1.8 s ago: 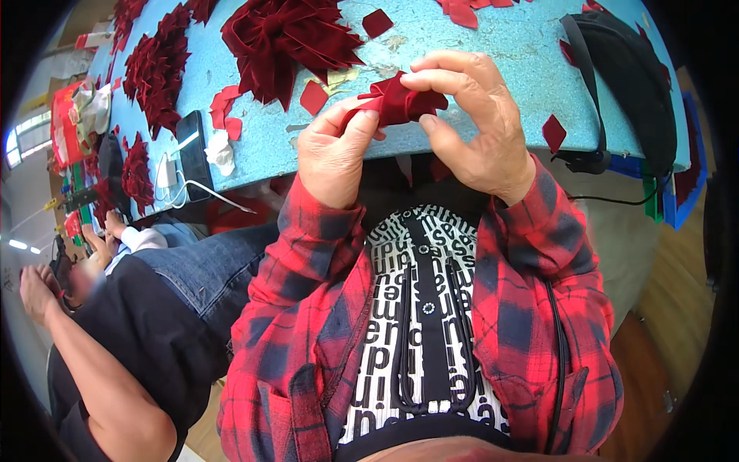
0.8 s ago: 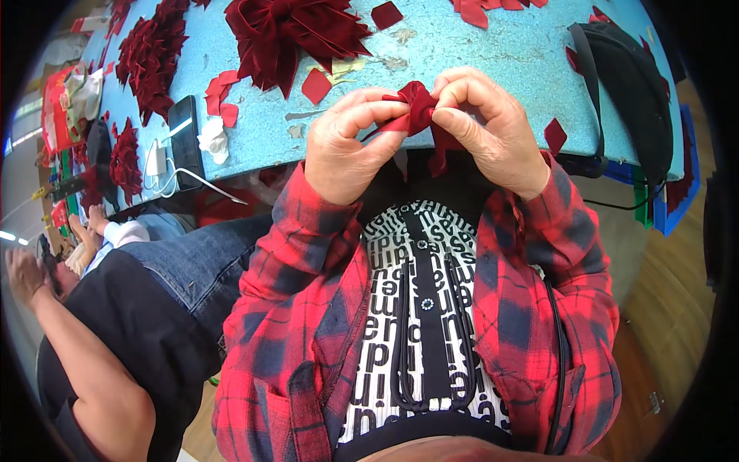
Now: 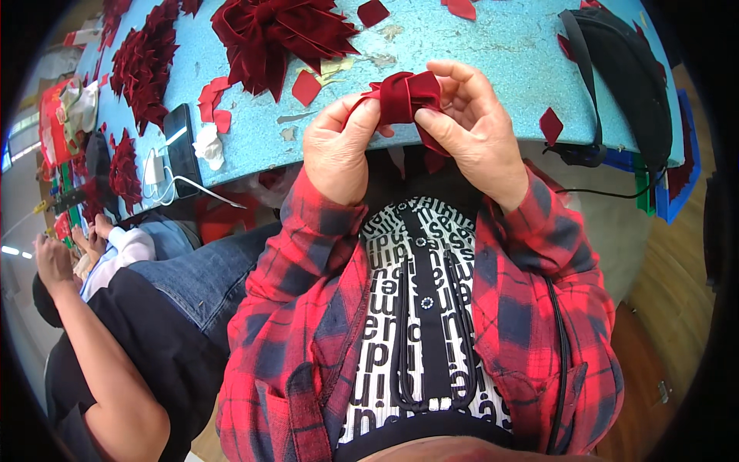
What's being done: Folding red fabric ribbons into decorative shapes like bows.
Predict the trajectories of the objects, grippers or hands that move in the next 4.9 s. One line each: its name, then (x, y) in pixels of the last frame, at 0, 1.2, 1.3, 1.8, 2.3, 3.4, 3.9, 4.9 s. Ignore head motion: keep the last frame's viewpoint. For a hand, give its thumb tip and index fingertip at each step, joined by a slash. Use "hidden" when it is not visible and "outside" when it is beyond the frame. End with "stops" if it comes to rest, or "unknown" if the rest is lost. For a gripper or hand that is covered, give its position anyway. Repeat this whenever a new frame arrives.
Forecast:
dark red velvet ribbon bow: (400, 98) (413, 111) (416, 111) (417, 104) (359, 95) (312, 110) (320, 103) (314, 136)
left hand: (372, 101)/(385, 95) (392, 115)/(405, 113) (393, 115)/(408, 111) (396, 110)/(401, 108) (328, 94)/(335, 90) (296, 125)/(286, 111) (302, 120)/(292, 108) (298, 135)/(308, 131)
right hand: (426, 114)/(425, 69) (430, 100)/(430, 67) (433, 97)/(432, 67) (443, 82)/(421, 70) (400, 79)/(382, 55) (336, 101)/(344, 84) (335, 85)/(331, 83) (353, 126)/(321, 129)

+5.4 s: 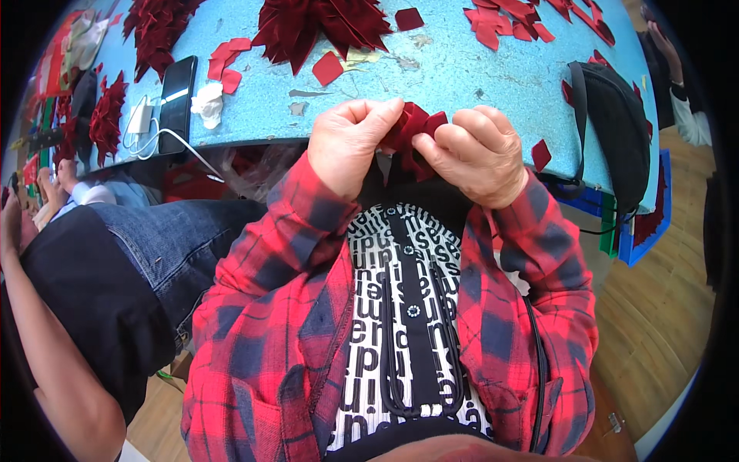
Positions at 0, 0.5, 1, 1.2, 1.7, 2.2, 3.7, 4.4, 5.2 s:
dark red velvet ribbon bow: (410, 127) (428, 106) (467, 107) (475, 108) (513, 117) (508, 113) (426, 122) (384, 120) (387, 83)
left hand: (397, 107)/(401, 114) (398, 78)/(421, 92) (429, 79)/(459, 87) (440, 78)/(470, 87) (496, 93)/(512, 109) (476, 82)/(503, 95) (405, 114)/(407, 111) (367, 129)/(361, 114) (367, 144)/(358, 129)
right hand: (438, 148)/(430, 140) (449, 147)/(479, 131) (484, 130)/(496, 120) (510, 115)/(502, 105) (539, 112)/(522, 105) (534, 127)/(531, 93) (456, 109)/(439, 98) (396, 113)/(394, 90) (396, 79)/(403, 66)

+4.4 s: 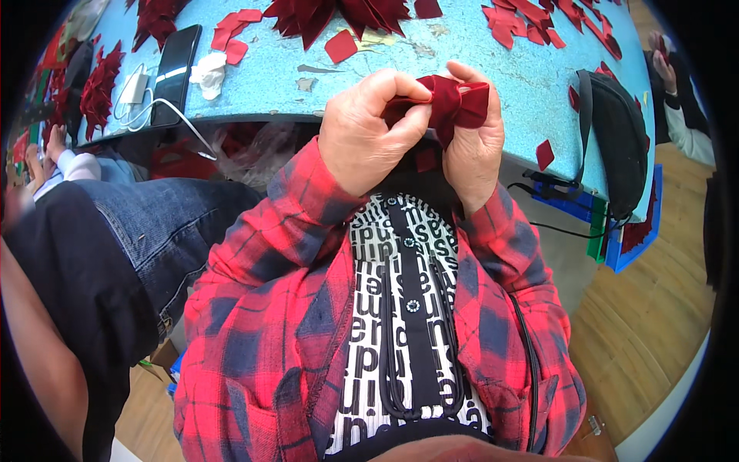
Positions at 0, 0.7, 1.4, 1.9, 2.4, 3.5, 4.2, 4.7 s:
dark red velvet ribbon bow: (446, 102) (463, 61) (429, 72) (412, 72) (391, 73) (363, 71) (355, 80) (375, 74)
left hand: (426, 108)/(421, 90) (438, 124)/(436, 104) (383, 93)/(387, 69) (369, 92)/(370, 66) (359, 91)/(352, 61) (334, 97)/(330, 54) (324, 106)/(320, 75) (341, 86)/(341, 54)
right hand: (463, 96)/(458, 71) (464, 59)/(472, 48) (432, 71)/(445, 54) (414, 73)/(428, 54) (401, 77)/(412, 58) (369, 87)/(339, 70) (360, 90)/(333, 76) (389, 77)/(386, 57)

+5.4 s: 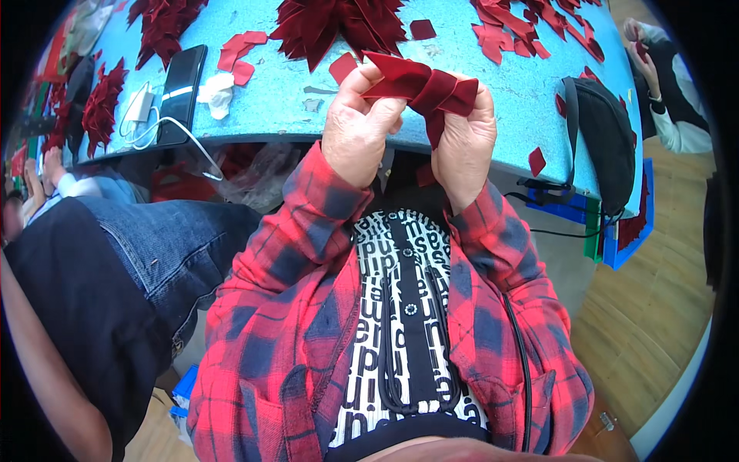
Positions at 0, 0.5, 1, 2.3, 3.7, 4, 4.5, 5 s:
dark red velvet ribbon bow: (432, 91) (470, 86) (488, 103) (480, 109) (483, 125) (475, 120) stops
left hand: (403, 96)/(397, 68) (453, 86)/(454, 49) (475, 114)/(487, 80) (468, 110)/(474, 90) (464, 129)/(480, 101) (449, 115)/(465, 89) (466, 113)/(470, 91) (466, 112)/(474, 100)
right hand: (453, 92)/(451, 77) (492, 87)/(484, 73) (513, 101)/(504, 86) (506, 100)/(490, 89) (507, 119)/(489, 109) (505, 118)/(493, 106) (503, 118)/(482, 105) (497, 115)/(489, 109)

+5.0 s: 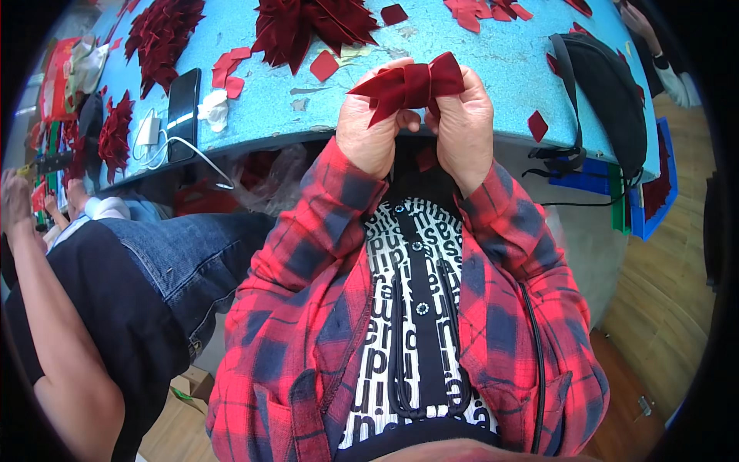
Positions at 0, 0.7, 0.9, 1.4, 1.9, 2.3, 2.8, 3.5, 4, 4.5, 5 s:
dark red velvet ribbon bow: (416, 85) (399, 85) (387, 84) (381, 80) (359, 82) (363, 89) (366, 83) (410, 75) (419, 92) (454, 88) (442, 77)
left hand: (398, 78)/(412, 63) (384, 78)/(390, 63) (369, 77)/(377, 59) (367, 75)/(367, 56) (343, 76)/(343, 59) (344, 79)/(348, 64) (353, 69)/(372, 61) (399, 58)/(414, 67) (425, 59)/(446, 44) (437, 50)/(452, 33) (442, 51)/(454, 49)
right hand: (439, 73)/(433, 69) (417, 70)/(421, 63) (408, 70)/(411, 63) (399, 66)/(398, 57) (384, 73)/(381, 67) (390, 75)/(385, 71) (401, 101)/(405, 72) (432, 139)/(436, 121) (496, 122)/(502, 111) (482, 106)/(503, 94) (467, 92)/(486, 70)

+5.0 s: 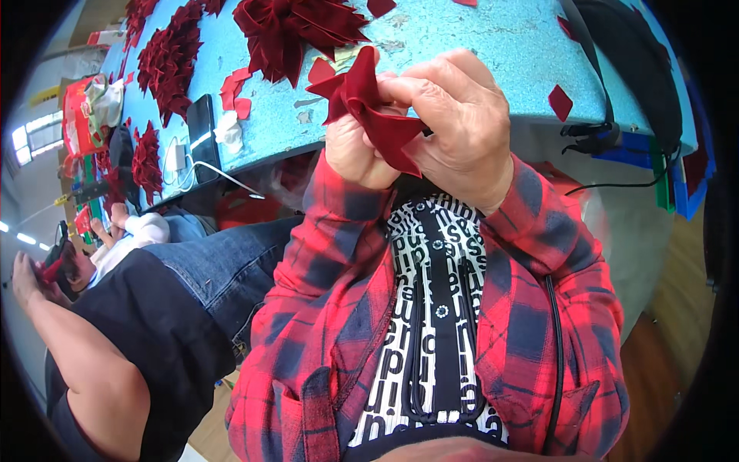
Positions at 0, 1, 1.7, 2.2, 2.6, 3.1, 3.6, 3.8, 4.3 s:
dark red velvet ribbon bow: (360, 102) (305, 132) (306, 123) (306, 142) (306, 137) (314, 134) (329, 126) stops
left hand: (365, 66)/(381, 58) (286, 114)/(301, 97) (277, 106)/(291, 88) (276, 127)/(288, 107) (278, 127)/(277, 113) (305, 143)/(301, 138) (313, 143)/(297, 144) (315, 146)/(301, 144) (315, 129)/(320, 133)
right hand: (390, 112)/(391, 85) (360, 111)/(349, 109) (333, 121)/(332, 103) (321, 117)/(313, 113) (313, 109)/(311, 126) (319, 106)/(326, 125) (344, 106)/(368, 111) (344, 109)/(366, 114) (337, 103)/(339, 118)

